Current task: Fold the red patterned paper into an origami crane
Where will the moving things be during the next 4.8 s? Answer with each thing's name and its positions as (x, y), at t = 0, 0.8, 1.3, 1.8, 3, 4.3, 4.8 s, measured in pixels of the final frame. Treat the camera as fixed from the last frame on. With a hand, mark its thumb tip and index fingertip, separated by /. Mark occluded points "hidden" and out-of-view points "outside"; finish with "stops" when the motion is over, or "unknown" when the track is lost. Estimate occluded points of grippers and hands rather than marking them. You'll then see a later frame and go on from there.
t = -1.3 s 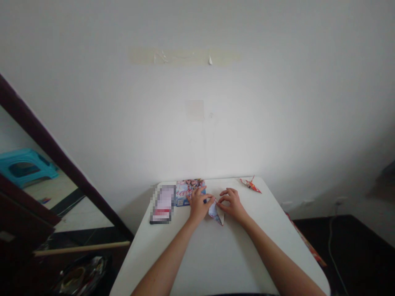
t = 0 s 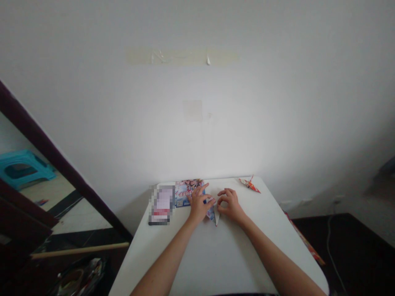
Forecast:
red patterned origami paper: (214, 211) (212, 209) (214, 203) (217, 202) (216, 205) stops
left hand: (213, 201)/(213, 201) (208, 195)/(210, 196) (207, 195)/(209, 193) (208, 204)/(211, 200) (212, 204)/(211, 202) stops
right hand: (219, 207)/(218, 206) (219, 207)/(218, 208) (222, 201)/(221, 203) (225, 199)/(224, 201) (222, 201)/(222, 201) (221, 203)/(222, 202) (221, 204)/(222, 202)

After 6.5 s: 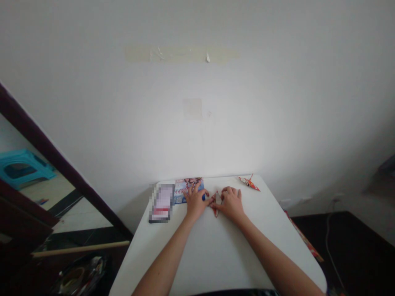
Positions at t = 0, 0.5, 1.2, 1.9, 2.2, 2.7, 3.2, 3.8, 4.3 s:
right hand: (213, 202)/(220, 200) (213, 210)/(221, 201) (216, 207)/(221, 201) (217, 217)/(221, 200) (222, 199)/(221, 199) (222, 200)/(221, 201) (220, 198)/(219, 197) stops

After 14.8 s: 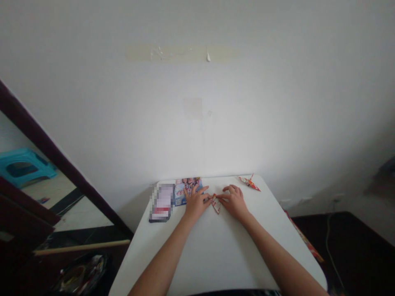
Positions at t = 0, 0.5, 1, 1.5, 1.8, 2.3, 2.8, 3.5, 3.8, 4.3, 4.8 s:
left hand: (212, 200)/(212, 200) (213, 202)/(214, 196) (215, 207)/(212, 200) (216, 212)/(211, 200) (212, 202)/(210, 200) (212, 203)/(211, 199) (212, 203)/(210, 199) (212, 205)/(211, 199) (212, 206)/(212, 199) (212, 201)/(212, 201) (209, 201)/(210, 201)
right hand: (219, 199)/(216, 196) (220, 203)/(217, 196) (219, 205)/(218, 197) (219, 209)/(218, 197) (218, 211)/(219, 197) (218, 209)/(216, 202) (220, 214)/(218, 210) (222, 208)/(218, 206) (223, 202)/(219, 195) (221, 201)/(219, 199) (220, 199)/(220, 200)

